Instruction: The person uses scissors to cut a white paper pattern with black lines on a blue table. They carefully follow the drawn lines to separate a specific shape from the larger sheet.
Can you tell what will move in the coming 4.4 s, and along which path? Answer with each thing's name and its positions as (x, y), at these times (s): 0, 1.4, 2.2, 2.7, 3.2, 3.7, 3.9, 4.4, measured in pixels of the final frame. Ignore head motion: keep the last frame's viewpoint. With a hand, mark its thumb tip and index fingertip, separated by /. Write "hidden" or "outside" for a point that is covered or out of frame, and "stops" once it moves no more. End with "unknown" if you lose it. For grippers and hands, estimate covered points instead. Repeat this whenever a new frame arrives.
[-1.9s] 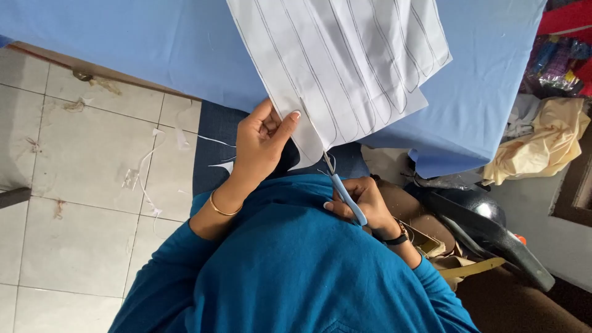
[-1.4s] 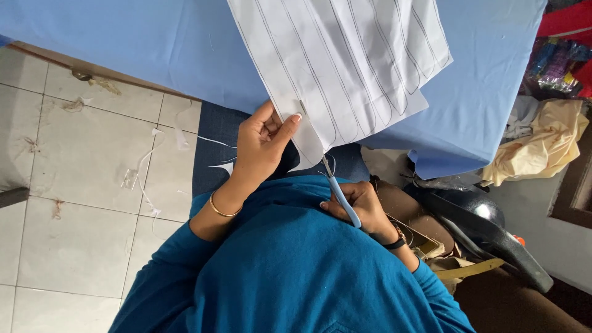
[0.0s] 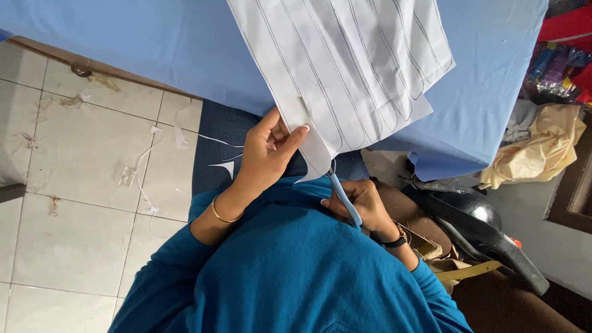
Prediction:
blue-handled scissors: (332, 174) (328, 172) (328, 168) (326, 168) (324, 167) stops
left hand: (303, 132)/(292, 103) (284, 114)/(285, 106) (288, 120)/(284, 102) (289, 121)/(283, 100) (282, 101)/(277, 81) stops
right hand: (325, 199)/(338, 211) (321, 201)/(335, 212) (320, 202)/(332, 212) (318, 197)/(330, 209) (316, 196)/(329, 207) (316, 199)/(330, 208) (315, 197)/(329, 207) (312, 195)/(325, 206)

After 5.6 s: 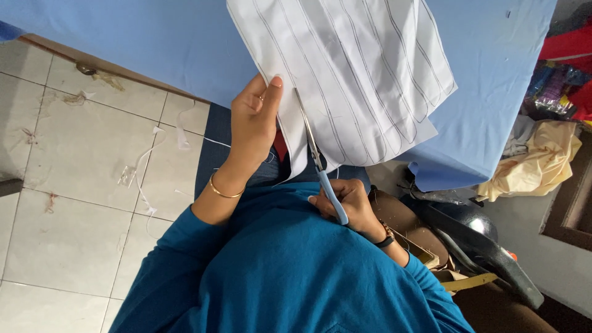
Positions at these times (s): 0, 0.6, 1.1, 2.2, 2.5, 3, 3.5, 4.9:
blue-handled scissors: (319, 166) (322, 161) (326, 160) (321, 160) (319, 160) (316, 159) (314, 159) (315, 154)
left hand: (289, 87)/(287, 67) (287, 89)/(286, 69) (278, 94)/(278, 72) (278, 93)/(277, 71) (277, 84)/(276, 61) (275, 85)/(274, 62) (271, 75)/(271, 50) (264, 81)/(266, 56)

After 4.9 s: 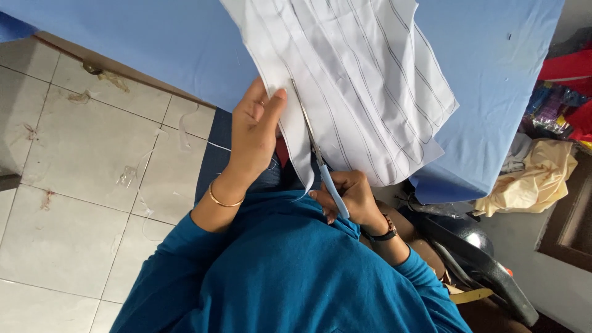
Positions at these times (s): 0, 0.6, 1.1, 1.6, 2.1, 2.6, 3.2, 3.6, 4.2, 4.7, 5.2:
blue-handled scissors: (320, 161) (319, 157) (320, 156) (317, 154) (316, 150) (314, 150) (316, 148) (313, 147) stops
left hand: (276, 87)/(279, 64) (268, 70)/(269, 98) (266, 71)/(272, 79) (260, 63)/(266, 41) (254, 57)/(273, 63) (256, 63)/(266, 53) (261, 71)/(263, 43) (252, 53)/(259, 16) (256, 62)/(253, 95) (260, 70)/(252, 102) (253, 66)/(264, 38)
right hand: (313, 196)/(324, 206) (309, 197)/(327, 200) (312, 197)/(325, 202) (308, 191)/(320, 201) (307, 190)/(321, 197) (305, 187)/(319, 199) (306, 187)/(321, 197) (302, 186)/(321, 193) (301, 188)/(326, 192) (302, 192)/(325, 192) (298, 188)/(315, 193)

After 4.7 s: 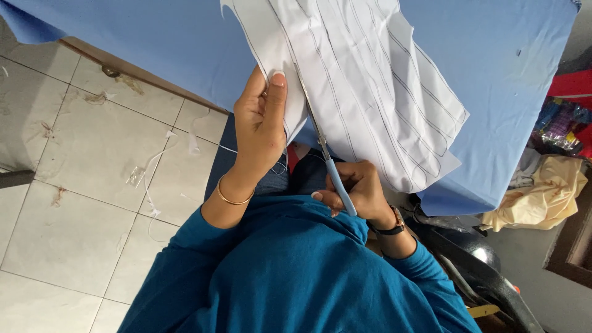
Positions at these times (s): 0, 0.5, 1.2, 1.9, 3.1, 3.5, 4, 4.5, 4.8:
blue-handled scissors: (326, 153) (321, 154) (320, 153) (319, 151) (319, 153) (316, 155) (313, 151) stops
white pattern sheet with black lines: (354, 97) (353, 95) (351, 92) (348, 91) (342, 92) stops
left hand: (281, 79)/(270, 108) (275, 75)/(286, 49) (272, 69)/(278, 92) (267, 73)/(272, 43) (266, 73)/(266, 103) (266, 76)/(270, 105) (268, 78)/(272, 106) (269, 83)/(275, 109) (269, 86)/(276, 109)
right hand: (313, 197)/(335, 198) (309, 193)/(325, 198) (306, 196)/(328, 198) (306, 195)/(323, 201) (307, 198)/(325, 200) (305, 200)/(325, 204) (302, 194)/(321, 201) (299, 196)/(318, 200) (301, 192)/(316, 198)

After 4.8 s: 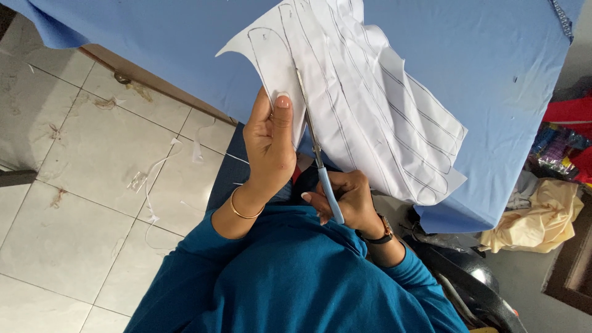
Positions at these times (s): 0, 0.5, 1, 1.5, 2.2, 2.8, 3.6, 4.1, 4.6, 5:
blue-handled scissors: (318, 159) (321, 157) (319, 158) (327, 157) (332, 156) (337, 154) (345, 153) (344, 152) (344, 151) (350, 150)
left hand: (287, 98)/(292, 120) (285, 103)/(291, 125) (278, 88)/(285, 109) (275, 92)/(284, 111) (271, 84)/(282, 103) (277, 88)/(283, 114) (285, 91)/(279, 126) (288, 94)/(287, 126) (287, 95)/(282, 129) (288, 96)/(276, 129)
right hand: (308, 200)/(323, 207) (309, 200)/(326, 209) (309, 199)/(326, 210) (316, 202)/(335, 208) (322, 203)/(339, 205) (330, 199)/(349, 203) (337, 197)/(357, 199) (335, 196)/(353, 196) (335, 193)/(354, 198) (345, 190)/(365, 195)

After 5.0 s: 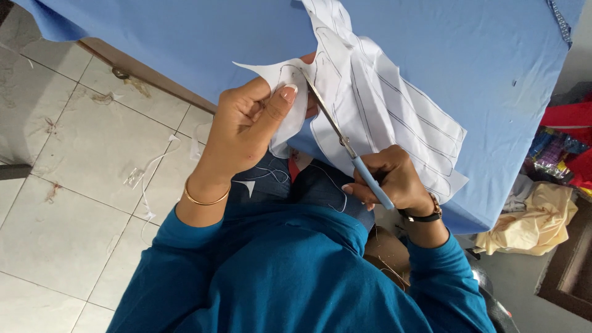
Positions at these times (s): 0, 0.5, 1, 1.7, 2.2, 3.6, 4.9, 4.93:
blue-handled scissors: (350, 149) (349, 149) (359, 144) (354, 144) (357, 148) (362, 142) (364, 138) (363, 138)
left hand: (289, 93)/(276, 126) (281, 93)/(275, 122) (277, 96)/(261, 125) (283, 99)/(241, 123) (286, 107)/(236, 124) (284, 110)/(252, 136) (282, 102)/(259, 137) (282, 102)/(249, 131)
right hand: (345, 189)/(364, 195) (343, 189)/(364, 196) (357, 184)/(374, 186) (349, 185)/(376, 182) (358, 197)/(382, 190) (365, 184)/(390, 183) (369, 183)/(397, 176) (368, 184)/(395, 176)

